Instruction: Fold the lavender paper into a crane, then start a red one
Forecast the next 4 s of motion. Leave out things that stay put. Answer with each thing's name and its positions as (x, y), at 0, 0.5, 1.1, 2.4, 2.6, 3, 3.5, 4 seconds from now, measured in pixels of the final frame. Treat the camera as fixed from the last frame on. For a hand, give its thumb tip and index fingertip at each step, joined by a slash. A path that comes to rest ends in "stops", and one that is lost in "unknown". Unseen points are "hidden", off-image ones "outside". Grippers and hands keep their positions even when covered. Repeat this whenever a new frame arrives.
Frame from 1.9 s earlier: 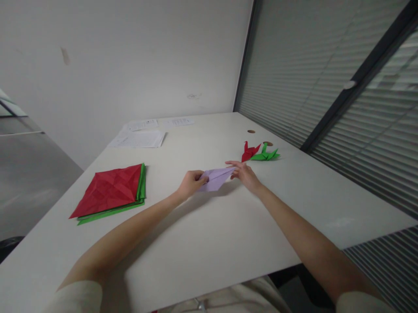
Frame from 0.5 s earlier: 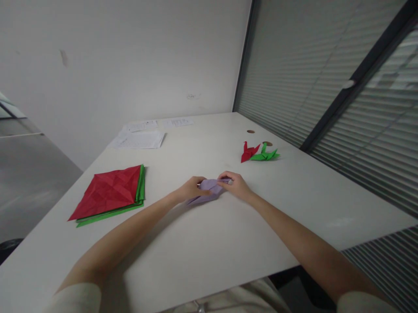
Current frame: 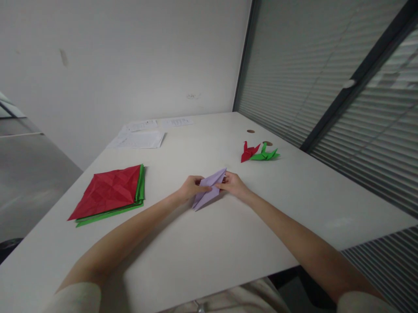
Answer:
left hand: (212, 188)/(210, 186) (207, 188)/(207, 184) (216, 202)/(214, 197) (210, 192)/(208, 194) (210, 191)/(207, 193) stops
right hand: (213, 186)/(215, 178) (213, 189)/(219, 167) (215, 189)/(213, 188) (211, 191)/(213, 192) (211, 188)/(215, 190) stops

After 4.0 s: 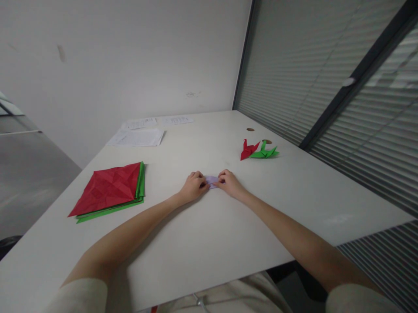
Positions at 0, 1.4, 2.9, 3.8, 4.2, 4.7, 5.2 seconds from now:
left hand: (209, 185)/(206, 187) (206, 188)/(209, 187) (211, 197)/(211, 193) (210, 197)/(210, 194) (209, 197)/(211, 195) (211, 199)/(214, 190) (212, 198)/(215, 188)
right hand: (211, 182)/(218, 186) (211, 183)/(217, 186) (213, 183)/(217, 185) (221, 184)/(227, 176) (221, 180)/(214, 179) (221, 183)/(210, 184) (222, 182)/(213, 184)

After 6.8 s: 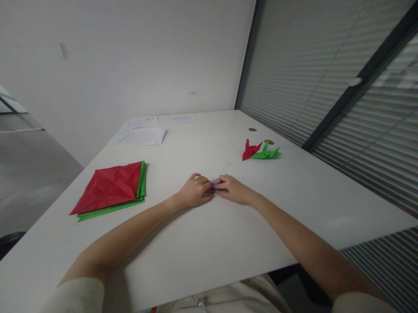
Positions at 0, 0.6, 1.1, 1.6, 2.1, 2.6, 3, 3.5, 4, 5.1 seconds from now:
right hand: (216, 192)/(211, 191) (214, 188)/(212, 189) (215, 185)/(217, 187) (215, 186)/(216, 187) (214, 184)/(214, 185) (214, 192)/(214, 190) (213, 186)/(212, 188) stops

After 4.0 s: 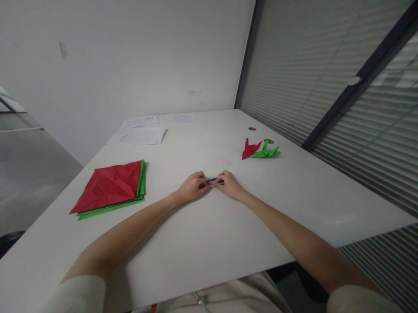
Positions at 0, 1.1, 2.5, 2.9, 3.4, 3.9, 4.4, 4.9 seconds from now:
left hand: (211, 186)/(206, 188) (209, 187)/(206, 187) (205, 185)/(205, 185) (210, 193)/(211, 192) (210, 194)/(209, 194) (208, 194)/(209, 193) (211, 195)/(212, 190) (211, 196)/(211, 191)
right hand: (213, 183)/(215, 184) (213, 184)/(216, 185) (212, 184)/(218, 185) (212, 184)/(219, 186) (212, 182)/(221, 185) (217, 181)/(227, 183) (219, 182)/(218, 183) (226, 182)/(223, 187)

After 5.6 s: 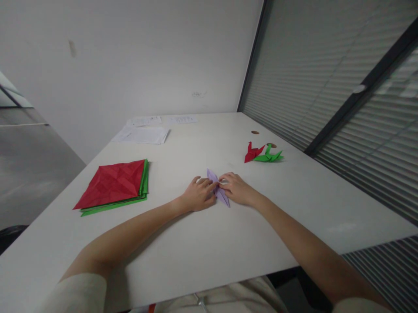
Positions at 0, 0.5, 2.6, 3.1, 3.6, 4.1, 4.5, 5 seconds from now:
left hand: (216, 197)/(218, 186) (217, 201)/(218, 187) (213, 188)/(220, 183) (214, 190)/(219, 188) (213, 191)/(217, 189) (213, 196)/(219, 187) stops

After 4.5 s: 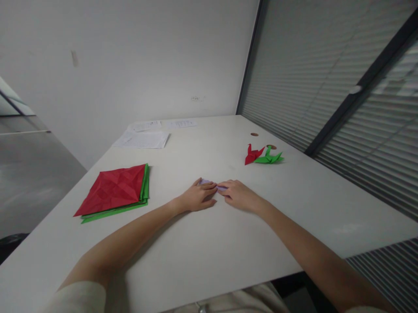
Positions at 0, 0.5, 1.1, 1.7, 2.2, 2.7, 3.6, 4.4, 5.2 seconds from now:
lavender folded origami paper: (217, 187) (218, 189) (216, 188) (216, 177) (212, 177) (214, 176) (213, 177) (216, 179) (216, 180)
left hand: (214, 203)/(220, 191) (214, 202)/(220, 192) (210, 194)/(211, 183) (212, 181)/(205, 173) (214, 178)/(212, 180) (216, 180)/(209, 179) (217, 181)/(214, 180) stops
right hand: (223, 195)/(217, 194) (221, 196)/(221, 198) (219, 192)/(217, 190) (217, 188)/(223, 185) (212, 185)/(213, 181) (217, 182)/(216, 179) stops

